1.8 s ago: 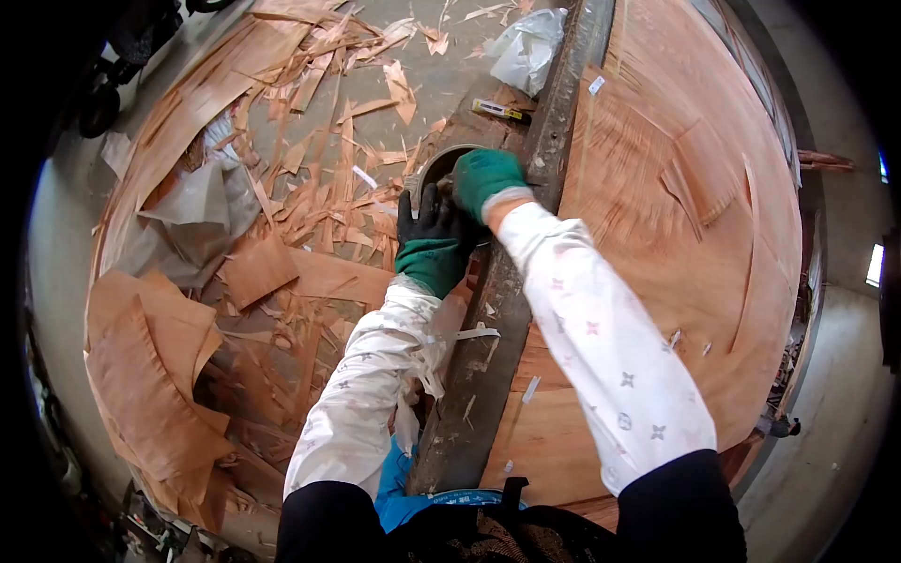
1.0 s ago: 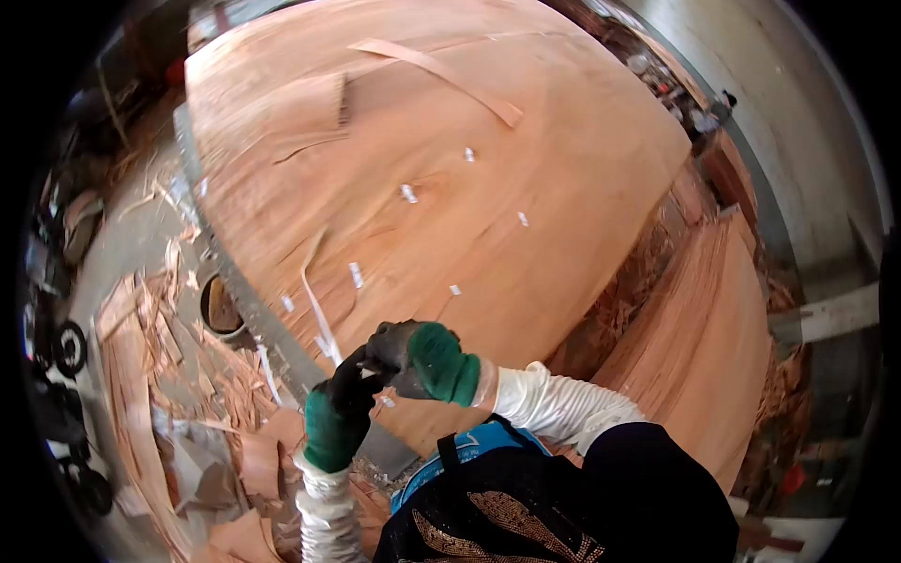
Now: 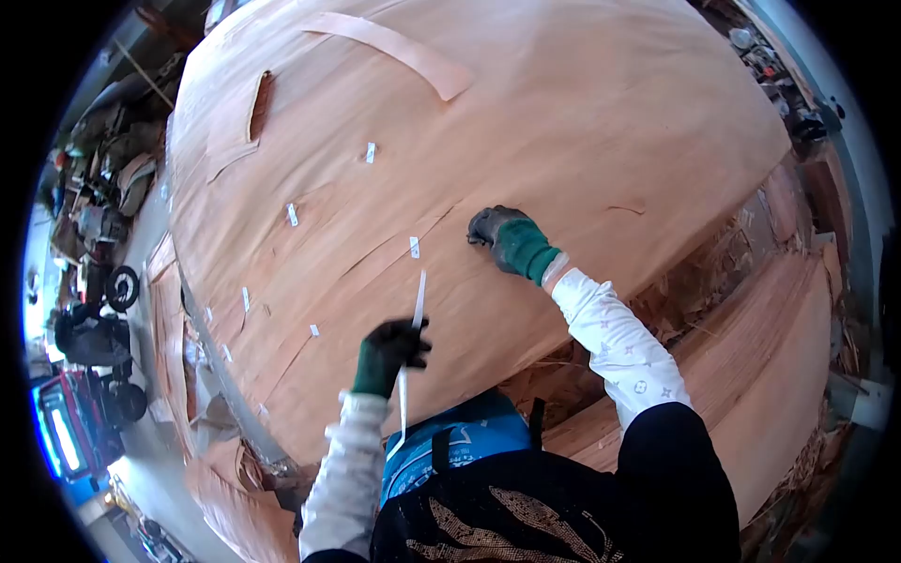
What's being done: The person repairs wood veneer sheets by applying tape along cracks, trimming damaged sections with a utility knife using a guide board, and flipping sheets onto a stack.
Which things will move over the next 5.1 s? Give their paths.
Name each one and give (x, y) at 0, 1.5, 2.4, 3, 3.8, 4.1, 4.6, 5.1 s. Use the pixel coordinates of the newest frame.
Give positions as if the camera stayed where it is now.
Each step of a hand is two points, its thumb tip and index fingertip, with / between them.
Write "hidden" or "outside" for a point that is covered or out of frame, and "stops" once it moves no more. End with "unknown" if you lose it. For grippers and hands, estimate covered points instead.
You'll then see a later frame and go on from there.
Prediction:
long white tape strip: (411, 349) (380, 341) (324, 416) (282, 451) (285, 467) (228, 381) (319, 287) (325, 306)
dark utility knife: hidden (491, 222) (334, 322) (275, 366) (307, 386) (311, 381) (348, 302) (397, 216)
left hand: (413, 329)/(422, 324) (353, 282)/(351, 280) (280, 383)/(283, 383) (250, 428)/(253, 427) (261, 451)/(265, 450) (225, 398)/(228, 390) (317, 231)/(318, 230) (312, 252)/(321, 257)
right hand: (494, 243)/(478, 235) (423, 244)/(401, 232) (300, 352)/(284, 346) (257, 397)/(249, 391) (281, 418)/(262, 407) (274, 408)/(260, 395) (355, 232)/(337, 212) (330, 228)/(330, 221)

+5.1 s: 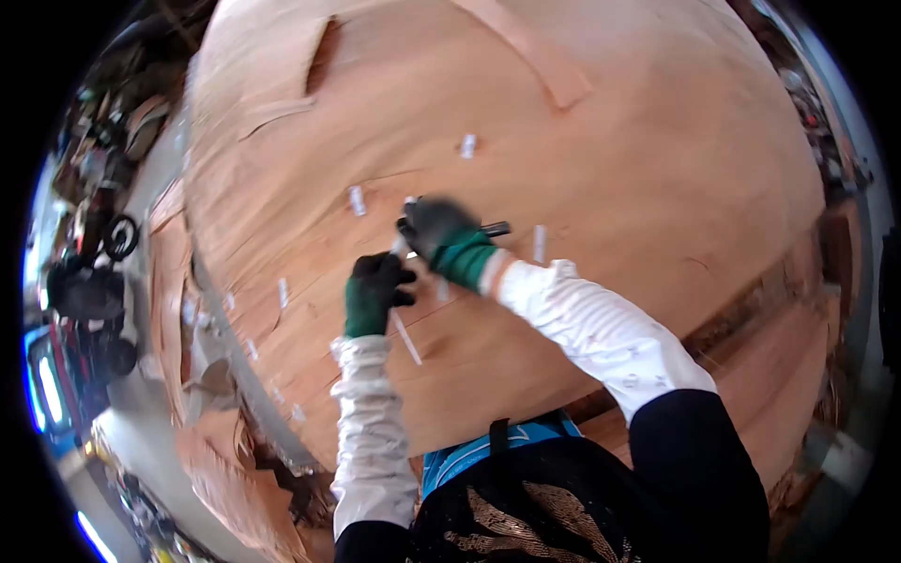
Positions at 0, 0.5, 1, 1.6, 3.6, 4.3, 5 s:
long white tape strip: (400, 324) (436, 303) (682, 237) (675, 237) (222, 356) (227, 342) (227, 342)
dark utility knife: (493, 229) (567, 259) (660, 251) (732, 246) hidden hidden hidden
bamboo pole: hidden hidden hidden hidden outside outside (416, 527)
left hand: (390, 258)/(395, 262) (478, 262)/(479, 256) (716, 209)/(708, 212) (695, 230)/(688, 235) (264, 404)/(267, 414) (258, 449)/(253, 434) (188, 225)/(189, 190)
right hand: (411, 229)/(409, 219) (507, 237)/(501, 218) (720, 242)/(729, 224) (697, 227)/(691, 210) outside outside (290, 513)/(294, 508)

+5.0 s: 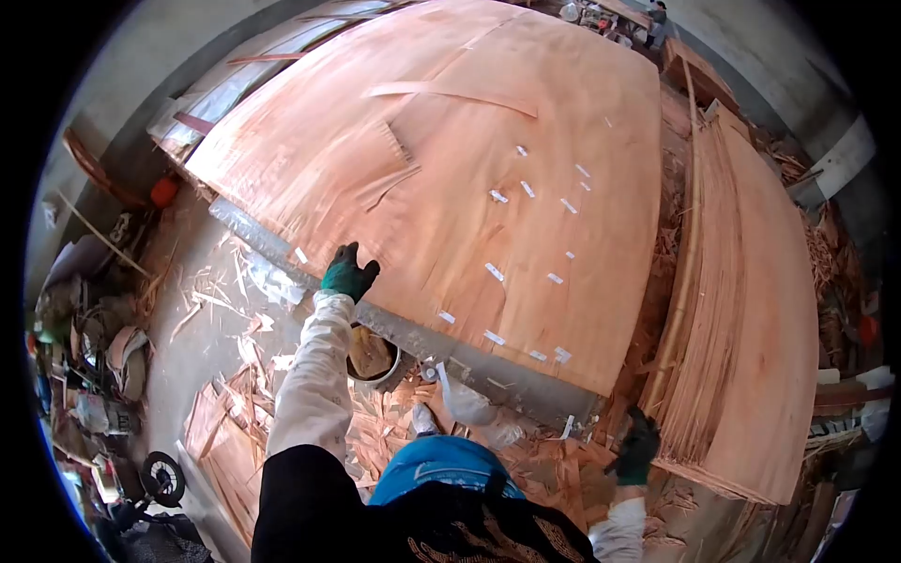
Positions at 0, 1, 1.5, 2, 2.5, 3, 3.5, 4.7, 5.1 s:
large veneer sheet: (514, 176) (514, 176) (514, 176) (514, 176) (514, 176) (466, 168) (513, 183) (506, 170) (521, 178)
bamboo pole: (686, 253) (472, 159) (356, 146) (337, 163) (213, 237) (198, 277) (230, 276) (506, 424) (475, 397)
wide rectangular veneer scrap: (373, 162) (373, 162) (373, 162) (336, 147) (391, 174) stops
long narrow veneer strip: (453, 91) (453, 91) (303, 78) (336, 90) stops
left hand: (373, 266)/(352, 243) (336, 173)/(331, 167) (325, 170)/(312, 142) (306, 147)/(301, 160) (296, 221)/(287, 196) (296, 222)/(300, 214) (345, 197)/(354, 196) (296, 273)/(300, 243) (366, 310)/(366, 293)
right hand: (634, 420)/(632, 415) (379, 415)/(387, 418) (350, 353)/(361, 353) (342, 372)/(352, 356) (318, 399)/(323, 386) (359, 446)/(362, 429) (396, 477)/(402, 463) (494, 493)/(502, 485) (458, 445)/(465, 441)

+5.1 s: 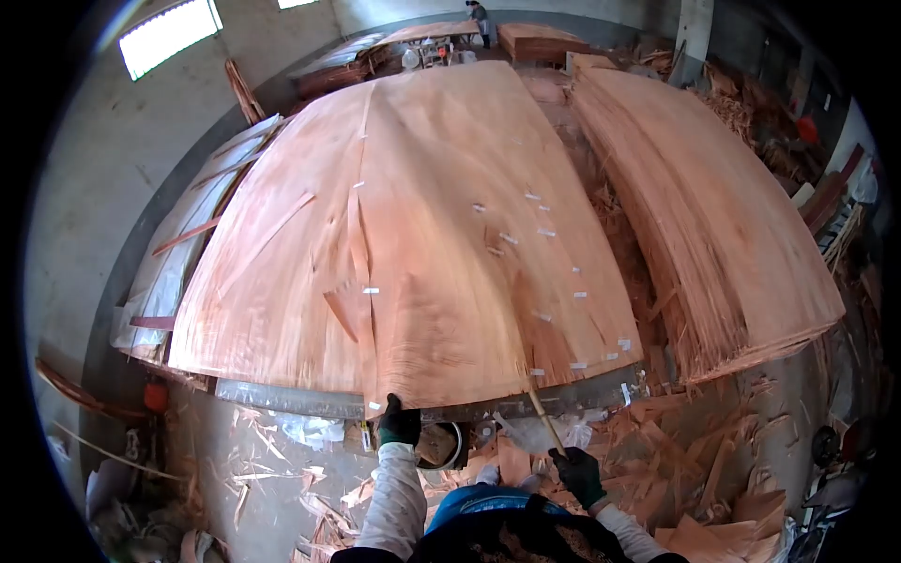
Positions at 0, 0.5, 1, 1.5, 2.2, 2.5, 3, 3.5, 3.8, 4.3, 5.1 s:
large veneer sheet: (472, 232) (493, 231) (574, 194) (700, 194) (763, 223) (762, 238) (762, 240) (768, 237) (775, 243) (776, 261) (772, 246)
dark utility knife: hidden hidden (730, 365) (818, 314) (851, 327) (845, 337) (846, 334) (848, 330) (849, 328) hidden hidden
bamboo pole: (543, 414) (545, 382) hidden hidden hidden hidden hidden hidden hidden hidden hidden
left hand: (414, 405)/(404, 393) (431, 403)/(417, 400) (605, 328)/(604, 324) (762, 270)/(756, 262) (819, 286)/(816, 284) (814, 298)/(809, 297) (824, 320)/(822, 323) (782, 331)/(775, 326) (804, 298)/(799, 303) (799, 355)/(796, 342) (777, 329)/(773, 325)
right hand: (553, 460)/(557, 454) (521, 405)/(516, 392) (730, 307)/(724, 309) (822, 276)/(818, 271) (852, 304)/(849, 303) (843, 316)/(843, 319) (838, 323)/(838, 326) (839, 322)/(836, 311) (848, 310)/(844, 299) (860, 308)/(856, 300) (841, 332)/(841, 321)

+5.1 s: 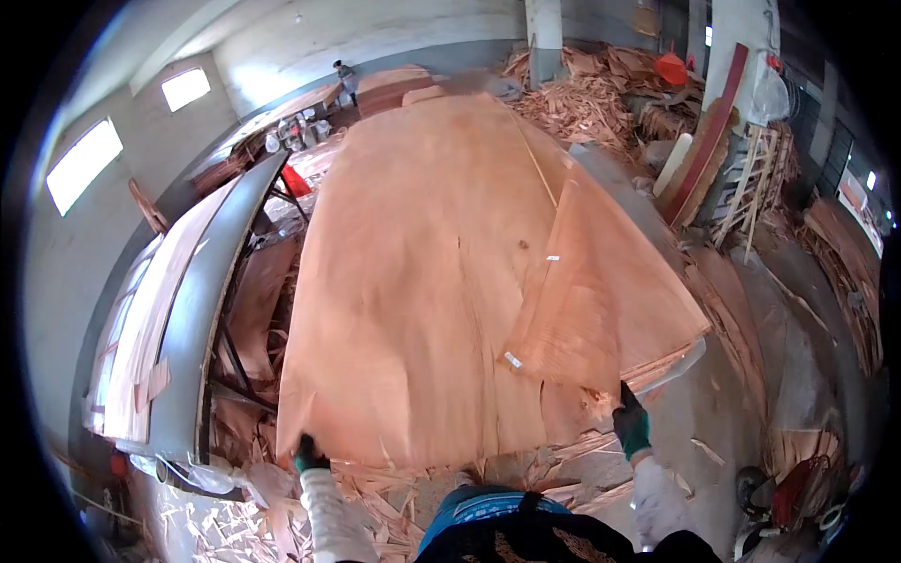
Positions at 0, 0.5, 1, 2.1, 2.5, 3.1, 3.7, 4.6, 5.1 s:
large veneer sheet: (443, 281) (428, 274) (419, 279) (408, 259) (408, 263) (410, 262) (411, 265) (439, 257) (441, 254)
left hand: (304, 433)/(308, 426) (302, 434)/(309, 426) (258, 396)/(261, 388) (324, 422)/(322, 415) (323, 421)/(321, 417) (290, 398)/(292, 397) (292, 413)/(288, 408) (429, 354)/(441, 331) (411, 368)/(417, 346)
right hand: (620, 408)/(623, 382) (625, 388)/(625, 362) (638, 336)/(635, 310) (614, 346)/(616, 318) (621, 343)/(621, 317) (599, 361)/(603, 337) (615, 375)/(617, 347) (586, 370)/(590, 343) (585, 368)/(592, 344)

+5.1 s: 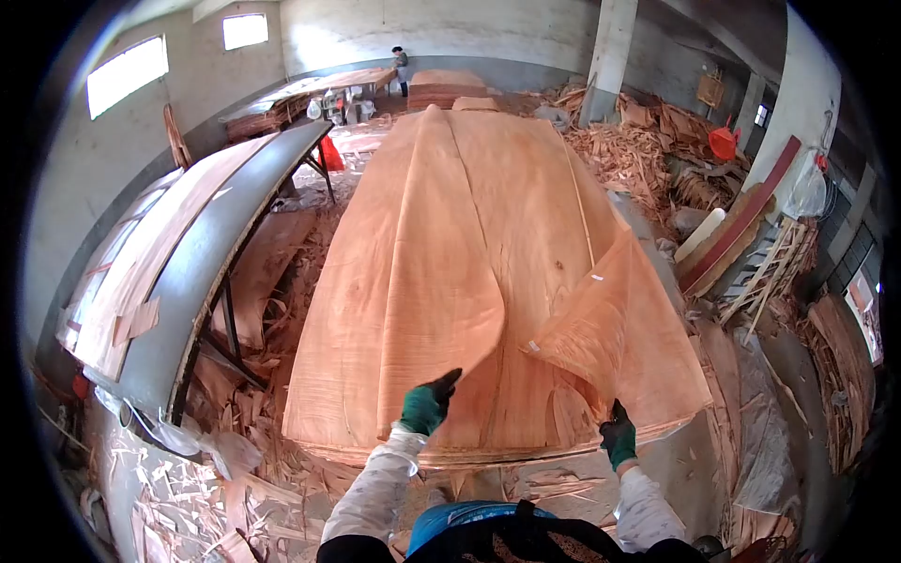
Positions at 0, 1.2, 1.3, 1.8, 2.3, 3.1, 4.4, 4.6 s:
large veneer sheet: (500, 281) (490, 276) (490, 275) (486, 275) (484, 270) (448, 278) (481, 274) (478, 282)
left hand: (445, 391)/(458, 372) (476, 412)/(496, 397) (473, 394)/(490, 378) (475, 410)/(494, 393) (458, 427)/(476, 413) (310, 399)/(301, 392) (321, 392)/(316, 386) (329, 422)/(330, 415)
right hand: (605, 423)/(615, 401) (599, 422)/(604, 397) (600, 422)/(605, 398) (593, 421)/(600, 397) (592, 414)/(598, 393) (597, 419)/(603, 395) (655, 396)/(659, 373) (660, 408)/(662, 389)

